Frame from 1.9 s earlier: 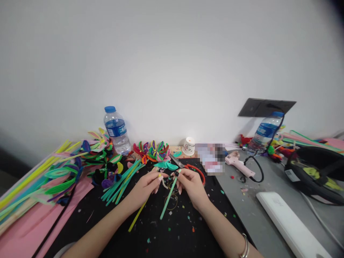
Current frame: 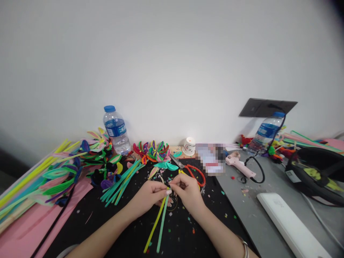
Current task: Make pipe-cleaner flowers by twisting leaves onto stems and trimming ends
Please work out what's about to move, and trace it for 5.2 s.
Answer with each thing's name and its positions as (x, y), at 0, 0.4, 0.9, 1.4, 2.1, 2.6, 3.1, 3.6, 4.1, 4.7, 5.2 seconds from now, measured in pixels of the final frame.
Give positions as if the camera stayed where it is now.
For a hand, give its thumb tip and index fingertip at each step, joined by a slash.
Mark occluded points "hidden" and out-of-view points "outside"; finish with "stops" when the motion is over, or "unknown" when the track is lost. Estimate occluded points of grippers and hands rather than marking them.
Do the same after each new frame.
yellow pipe cleaner: (156, 221) (152, 227) (149, 229) (146, 230) (156, 215) (179, 161) (158, 196) (152, 182) (146, 168) (163, 182) (162, 197)
mint green pipe cleaner: (162, 223) (157, 228) (153, 230) (151, 233) (159, 219) (179, 175) (164, 206) (160, 188) (159, 190) (157, 194) (157, 194)
left hand: (173, 191)/(171, 196) (172, 195)/(167, 202) (173, 199)/(168, 207) (172, 201)/(169, 211) (172, 204)/(169, 212) (167, 189)/(165, 193) (161, 176)/(168, 187) (153, 166)/(157, 172) (143, 160)/(144, 163) (162, 174)/(161, 182) (164, 186)/(159, 199)
right hand: (170, 184)/(172, 187) (169, 187)/(171, 191) (170, 188)/(173, 197) (170, 191)/(175, 200) (172, 180)/(180, 191) (199, 163)/(201, 173) (178, 174)/(186, 184) (182, 171)/(186, 180) (179, 174)/(179, 181) (173, 180)/(173, 180) (169, 181)/(169, 184)

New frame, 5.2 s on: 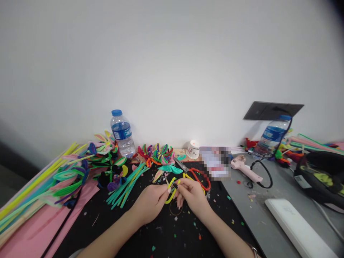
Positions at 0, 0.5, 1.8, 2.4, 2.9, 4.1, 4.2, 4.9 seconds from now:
yellow pipe cleaner: (168, 201) (170, 203) (167, 180) (147, 173) (149, 170) hidden hidden hidden
mint green pipe cleaner: (163, 198) (163, 198) (163, 198) (160, 186) (162, 178) (163, 183) (163, 183) (168, 195)
left hand: (169, 189)/(164, 203) (169, 195)/(165, 206) (168, 181)/(170, 178) (148, 165)/(152, 169) (144, 163)/(157, 160) (166, 178)/(164, 194) (166, 179)/(163, 193) (170, 190)/(171, 202)
right hand: (175, 185)/(175, 188) (175, 185)/(176, 187) (176, 182)/(180, 188) (179, 186)/(174, 187) (182, 181)/(177, 181) (177, 187)/(178, 183) (178, 185)/(179, 184) (177, 187)/(180, 187)

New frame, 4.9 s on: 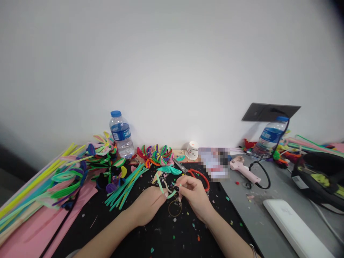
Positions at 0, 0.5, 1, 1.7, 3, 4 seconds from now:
yellow pipe cleaner: hidden hidden (172, 192) (172, 189) (164, 185) hidden
mint green pipe cleaner: (166, 196) (169, 200) (174, 191) (174, 189) (171, 183) (173, 185)
left hand: (169, 191)/(169, 203) (171, 202)/(165, 214) (172, 198)/(173, 197) (169, 192)/(168, 200) (164, 185)/(167, 186) (163, 187)/(162, 197)
right hand: (176, 188)/(178, 188) (172, 194)/(178, 196) (180, 179)/(183, 184) (181, 179)/(183, 181) (180, 179)/(182, 179) (177, 184)/(177, 184)

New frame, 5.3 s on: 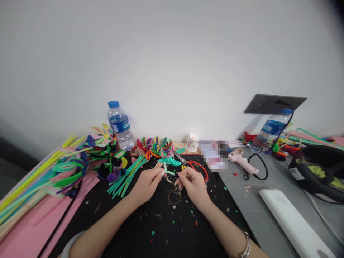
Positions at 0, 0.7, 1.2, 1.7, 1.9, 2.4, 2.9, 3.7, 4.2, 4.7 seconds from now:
mint green pipe cleaner: (167, 171) (173, 187) (173, 185) (173, 189) (175, 188) (172, 179) (173, 183) (180, 180) (179, 177) (168, 166)
left hand: (164, 172)/(165, 180) (170, 182)/(168, 194) (170, 182)/(168, 193) (171, 188)/(167, 198) (172, 186)/(168, 197) (170, 179)/(167, 189) (171, 183)/(168, 194) (172, 185)/(168, 196) (171, 182)/(167, 195) (170, 176)/(173, 176)
right hand: (178, 174)/(179, 180) (171, 185)/(170, 183) (173, 183)/(172, 186) (170, 187)/(174, 194) (171, 183)/(175, 191) (177, 175)/(177, 177) (175, 183)/(169, 179) (174, 183)/(177, 190) (174, 179)/(177, 187) (175, 175)/(176, 172)

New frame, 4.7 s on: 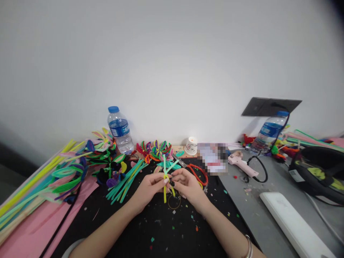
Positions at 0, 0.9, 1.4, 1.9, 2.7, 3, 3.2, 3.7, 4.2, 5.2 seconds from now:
yellow pipe cleaner: (166, 183) (165, 190) (168, 188) (165, 195) (166, 181) (167, 184) (166, 183) (165, 181) (165, 183) (169, 185)
mint green pipe cleaner: (167, 170) (161, 176) (162, 177) (163, 188) (163, 183) (165, 187) (164, 186) (163, 184) (162, 185) (168, 189)
left hand: (169, 179)/(172, 179) (168, 177)/(165, 181) (163, 174)/(166, 177) (168, 181)/(168, 179) (164, 175)/(165, 172) (167, 179)/(166, 184) (165, 178)/(163, 186) (167, 175)/(162, 185) (166, 177)/(161, 186) (169, 183)/(168, 186)
right hand: (174, 179)/(175, 175) (170, 188)/(173, 188) (173, 182)/(175, 184) (172, 184)/(176, 185) (175, 177)/(178, 178) (179, 174)/(182, 180) (180, 174)/(183, 182) (182, 174)/(183, 179) (181, 171)/(185, 178) (180, 175)/(184, 183)

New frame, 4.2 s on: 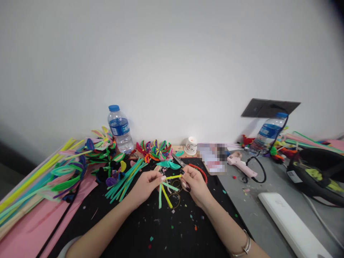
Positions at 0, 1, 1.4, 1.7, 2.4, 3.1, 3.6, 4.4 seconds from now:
yellow pipe cleaner: (165, 182) (168, 184) (169, 184) (163, 175) (165, 178) (164, 177) (164, 177) (167, 178)
mint green pipe cleaner: (162, 185) (167, 188) (167, 188) (162, 175) (165, 176) (164, 176) (163, 175) (167, 176)
left hand: (166, 177)/(161, 186) (169, 183)/(167, 186) (169, 184)/(167, 188) (163, 172)/(161, 176) (165, 176)/(164, 179) (163, 174)/(161, 182) (164, 174)/(162, 181) (166, 176)/(166, 181)
right hand: (181, 171)/(184, 177) (180, 175)/(183, 183) (180, 173)/(184, 182) (183, 174)/(177, 169) (181, 175)/(183, 183) (181, 174)/(180, 180) (181, 173)/(184, 181) (176, 179)/(175, 176)

